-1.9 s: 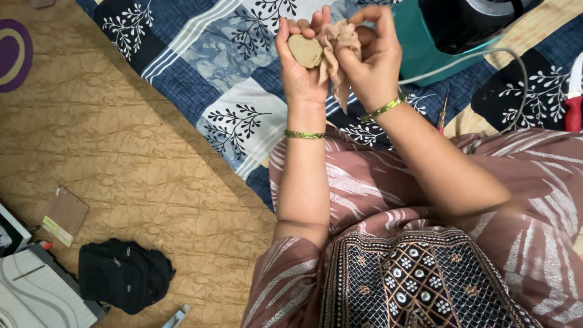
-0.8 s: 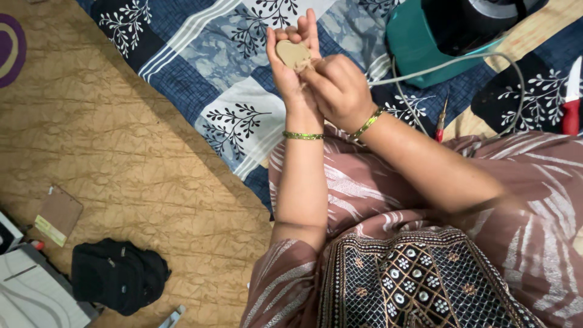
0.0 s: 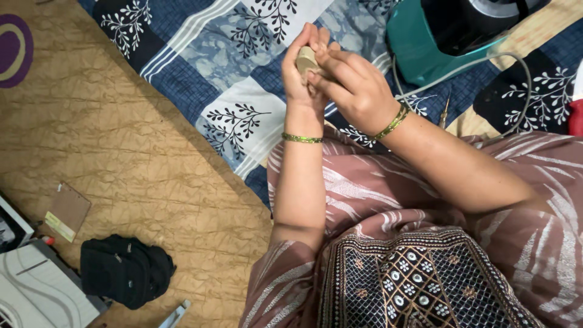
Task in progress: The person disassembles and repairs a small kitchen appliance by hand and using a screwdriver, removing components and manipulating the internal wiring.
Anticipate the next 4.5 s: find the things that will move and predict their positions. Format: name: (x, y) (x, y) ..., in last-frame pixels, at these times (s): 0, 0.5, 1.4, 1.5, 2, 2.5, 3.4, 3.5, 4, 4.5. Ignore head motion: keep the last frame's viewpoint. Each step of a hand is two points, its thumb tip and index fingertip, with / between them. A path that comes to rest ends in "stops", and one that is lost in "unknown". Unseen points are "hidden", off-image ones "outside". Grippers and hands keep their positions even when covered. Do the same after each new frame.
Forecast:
beige plug with grey power cord: (306, 61) (323, 63) (319, 58) (324, 63) (324, 56) (324, 63) (302, 74) (306, 74) (316, 70) (318, 71)
small tan cleaning rag: (318, 66) (371, 59) (330, 64) (330, 82) (326, 76) (321, 34) (317, 65) (322, 77) (336, 49) (335, 73)
left hand: (303, 26)/(308, 49) (306, 32)/(317, 45) (309, 35)/(320, 45) (308, 33)/(320, 47) (307, 35)/(320, 41) (310, 34)/(323, 42) (286, 35)/(312, 53) (280, 37)/(316, 53) (304, 45)/(312, 65) (316, 48)/(323, 62)
right hand: (325, 88)/(313, 72) (374, 48)/(376, 33) (340, 68)/(337, 57) (342, 82)/(336, 74) (326, 73)/(327, 64) (334, 38)/(335, 30) (328, 99)/(307, 72) (329, 100)/(315, 80) (334, 77)/(335, 43) (353, 100)/(336, 78)

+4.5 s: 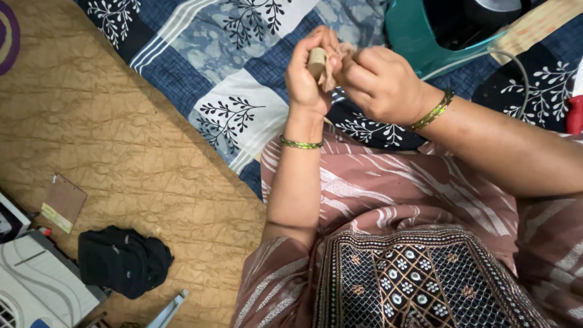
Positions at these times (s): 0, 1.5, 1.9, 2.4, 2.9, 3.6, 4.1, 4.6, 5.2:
beige plug with grey power cord: (316, 63) (320, 75) (315, 80) (315, 62) (313, 74) (312, 74) (315, 76) (315, 76) (303, 65)
small tan cleaning rag: (333, 66) (342, 85) (317, 56) (358, 61) (324, 66) (349, 52) (334, 64) (353, 59) (353, 68)
left hand: (314, 39)/(321, 53) (316, 34)/(324, 64) (298, 35)/(322, 43) (305, 37)/(315, 50) (308, 56)/(311, 58) (297, 64)/(308, 67) (304, 68)/(312, 71) (304, 62)/(311, 70) (290, 44)/(298, 48)
right hand: (352, 94)/(334, 71) (334, 96)/(340, 92) (331, 83)/(312, 55) (355, 58)/(363, 63) (332, 78)/(321, 63) (357, 59)/(351, 58) (334, 73)/(336, 65) (362, 54)/(358, 48) (358, 70)/(357, 57)

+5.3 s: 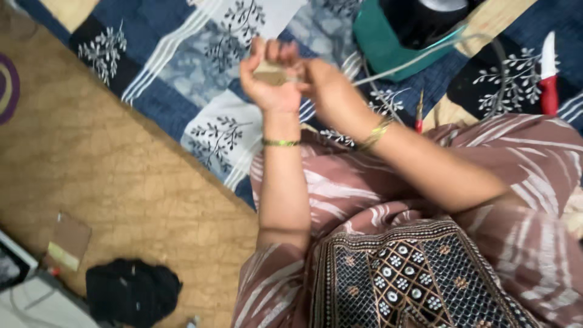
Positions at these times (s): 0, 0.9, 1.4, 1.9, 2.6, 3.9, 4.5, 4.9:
beige plug with grey power cord: (271, 73) (185, 106) (314, 129) (317, 141) hidden hidden (244, 167) (238, 165)
small tan cleaning rag: (302, 76) (464, 100) (399, 120) (451, 90) hidden (364, 82) (348, 73) (346, 65)
left hand: (251, 57)/(260, 57) (162, 104)/(171, 98) (382, 114)/(382, 116) (339, 159)/(334, 151) (343, 165)/(339, 160) (325, 100)/(313, 99) (334, 165)/(334, 164) (335, 167)/(334, 154)
right hand: (305, 82)/(305, 65) (460, 102)/(469, 101) (411, 116)/(419, 110) (437, 92)/(444, 89) (362, 168)/(355, 145) (365, 95)/(366, 92) (337, 53)/(333, 56) (352, 46)/(347, 44)

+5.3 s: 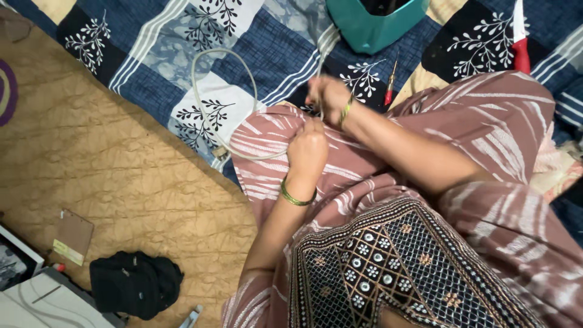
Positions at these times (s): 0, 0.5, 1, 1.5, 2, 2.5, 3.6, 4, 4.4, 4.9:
small tan cleaning rag: (315, 91) (407, 63) outside outside outside outside outside outside outside outside
teal and black mixer base: (375, 18) (375, 18) (375, 18) outside outside outside outside outside outside outside
left hand: (316, 131)/(316, 127) (272, 87)/(269, 87) (341, 5)/outside outside outside outside outside outside outside outside
right hand: (321, 82)/(315, 84) (410, 54)/(419, 45) outside outside outside outside outside outside outside outside

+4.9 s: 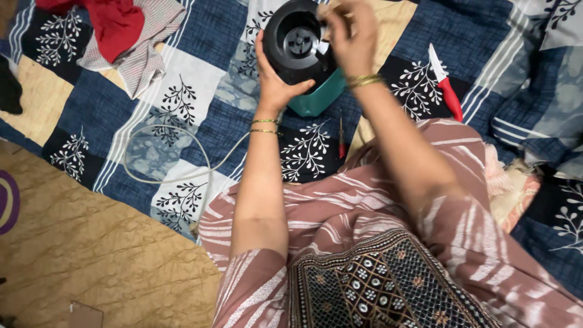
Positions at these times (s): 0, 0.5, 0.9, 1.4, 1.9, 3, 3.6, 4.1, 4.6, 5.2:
small tan cleaning rag: (325, 18) (325, 46) (278, 26) (294, 35) (292, 46) (298, 50) (320, 64) (320, 71) stops
teal and black mixer base: (303, 55) (305, 60) (299, 59) (299, 57) (294, 56) (303, 58) (303, 61) (302, 72) (304, 73) (303, 65)
small red-handled screwdriver: (342, 138) (342, 138) (342, 138) (342, 138) (342, 138) (342, 138) (342, 138) (342, 138) (338, 126) (322, 65)
left hand: (312, 83)/(256, 32) (285, 52)/(261, 35) (270, 37)/(260, 29) (276, 32)/(263, 24) (269, 33)/(263, 24) (269, 36)/(264, 25) (269, 35)/(263, 23) (307, 63)/(308, 54) (302, 59)/(299, 47) (306, 58)/(304, 42)
right hand: (338, 17)/(342, 12) (334, 56)/(330, 40) (283, 32)/(284, 23) (289, 60)/(304, 34) (306, 85)/(296, 33) (300, 55)/(299, 41) (335, 89)/(330, 81) (324, 86)/(321, 70) (339, 132)/(350, 136) (332, 71)/(327, 61)

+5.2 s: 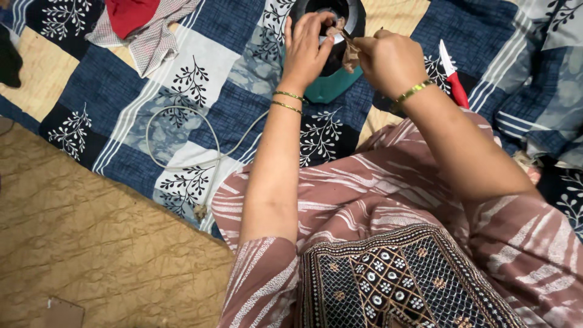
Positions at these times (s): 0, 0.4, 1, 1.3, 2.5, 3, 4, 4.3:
small tan cleaning rag: (349, 53) (347, 52) (357, 47) (346, 48) (352, 46) (362, 43) (360, 55) (360, 55)
small red-handled screwdriver: (353, 43) (350, 42) (348, 42) (344, 39) (344, 45) (348, 43) (341, 22) (341, 16)
left hand: (332, 39)/(331, 22) (341, 45)/(335, 17) (337, 49)/(325, 7) (336, 52)/(321, 4) (334, 52)/(336, 29) (337, 51)/outside (344, 48)/outside (344, 49)/outside
right hand: (362, 51)/(356, 40) (358, 64)/(352, 62) (365, 64)/(356, 52) (352, 55)/(347, 44) (352, 79)/(349, 59) (358, 63)/(352, 51) (355, 24)/(351, 15) (354, 9)/(356, 0)

